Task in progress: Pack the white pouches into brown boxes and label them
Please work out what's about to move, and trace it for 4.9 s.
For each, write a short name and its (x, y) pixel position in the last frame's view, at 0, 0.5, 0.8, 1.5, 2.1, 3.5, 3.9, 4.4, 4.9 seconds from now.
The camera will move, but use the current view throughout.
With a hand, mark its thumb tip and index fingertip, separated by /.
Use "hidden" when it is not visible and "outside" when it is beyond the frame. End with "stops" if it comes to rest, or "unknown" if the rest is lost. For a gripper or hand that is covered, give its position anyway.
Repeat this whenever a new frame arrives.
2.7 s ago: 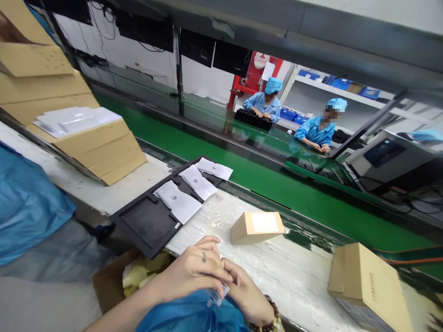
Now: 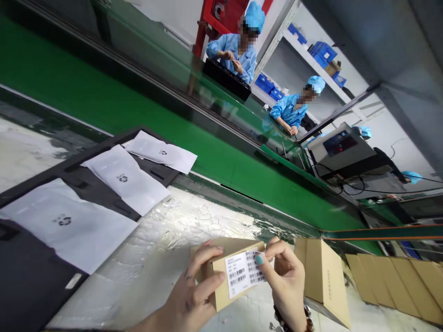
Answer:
left hand: (223, 283)/(223, 279) (220, 283)/(231, 278) (222, 282)/(231, 276) (221, 283)/(231, 277) (221, 283)/(231, 277) (220, 282)/(231, 278) (220, 283)/(232, 278) (219, 282)/(232, 278) (214, 282)/(231, 282)
right hand: (260, 254)/(265, 261) (261, 255)/(265, 262) (260, 255)/(265, 262) (259, 257)/(264, 264) (259, 257)/(263, 264) (259, 256)/(265, 263) (259, 256)/(264, 261) (259, 256)/(264, 262) (260, 261)/(277, 240)

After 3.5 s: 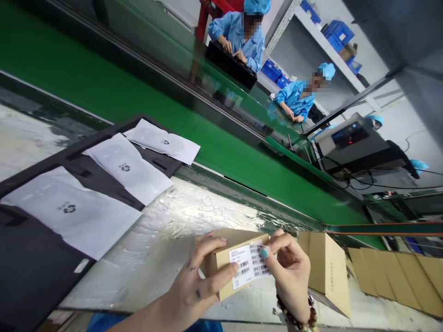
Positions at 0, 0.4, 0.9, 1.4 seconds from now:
right hand: (264, 249)/(270, 256) (264, 248)/(269, 254) (265, 248)/(269, 255) (266, 253)/(284, 234)

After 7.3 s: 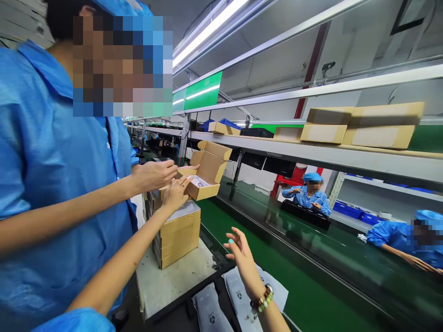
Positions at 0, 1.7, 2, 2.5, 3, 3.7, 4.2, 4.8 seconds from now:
brown cardboard box: (201, 180) outside stops
white molded insert tray: (183, 210) outside outside outside outside outside stops
white pouch: (211, 312) (211, 312) (211, 312) (211, 312) (211, 312) outside outside outside
left hand: (188, 192)/(193, 180) outside outside outside outside outside/(231, 307) outside outside

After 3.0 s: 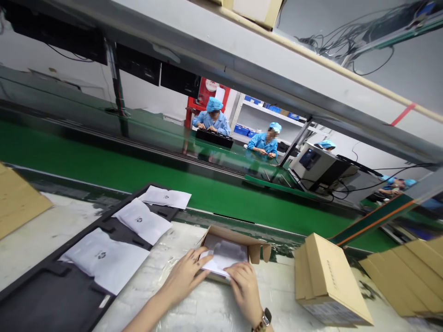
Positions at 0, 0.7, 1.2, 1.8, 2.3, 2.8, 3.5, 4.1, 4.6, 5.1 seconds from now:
brown cardboard box: (228, 255) (228, 255) (228, 255) (228, 255) (228, 255) (228, 255) (228, 255) (228, 255) (225, 253) (222, 266)
white pouch: (105, 260) (119, 262) (157, 245) (215, 275) (186, 289) (195, 306) (219, 254) (219, 251) (224, 255) hidden
left hand: (204, 271)/(212, 259) (85, 286)/(115, 245) (143, 279)/(143, 262) (195, 290)/(195, 281) (178, 288)/(172, 285) (190, 319)/(199, 298) (216, 265)/(208, 242) (215, 263)/(206, 243) (206, 235)/(209, 216) (191, 275)/(204, 252)
right hand: (232, 279)/(223, 269) (233, 275)/(224, 266) (171, 313)/(182, 272) (210, 295)/(210, 282) (205, 287)/(203, 295) (197, 316)/(201, 295) (222, 244)/(218, 242) (221, 242)/(221, 245) (253, 240)/(253, 232) (244, 284)/(244, 258)

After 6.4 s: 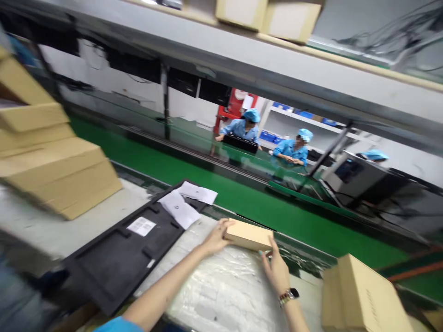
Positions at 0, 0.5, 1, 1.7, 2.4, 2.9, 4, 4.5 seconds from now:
brown cardboard box: (248, 235) (233, 256) (233, 255) (236, 249) stops
white barcode label: (141, 226) (141, 226) (169, 242) (219, 291) (219, 298) (217, 303) (204, 312) (206, 317)
left hand: (234, 244)/(237, 224) (178, 229)/(178, 224) (161, 247)/(171, 240) (225, 276)/(226, 279) (225, 284)/(224, 273) (226, 290)/(224, 276) (219, 321)/(222, 275) outside/(224, 282)

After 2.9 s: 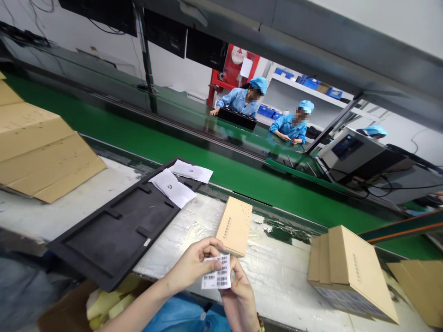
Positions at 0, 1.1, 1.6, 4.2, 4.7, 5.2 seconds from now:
brown cardboard box: (235, 226) (235, 226) (235, 226) (242, 230) (237, 263) (225, 260)
white barcode label: (216, 272) (204, 281) (206, 284) hidden (272, 260) (242, 269)
left hand: (225, 265)/(223, 251) (219, 293)/(221, 250) (214, 304)/(223, 256) unknown
right hand: (231, 278)/(229, 279) (224, 284)/(221, 291) (219, 290)/(219, 296) (265, 245)/(256, 236) (281, 261)/(277, 260) (251, 257)/(254, 264)

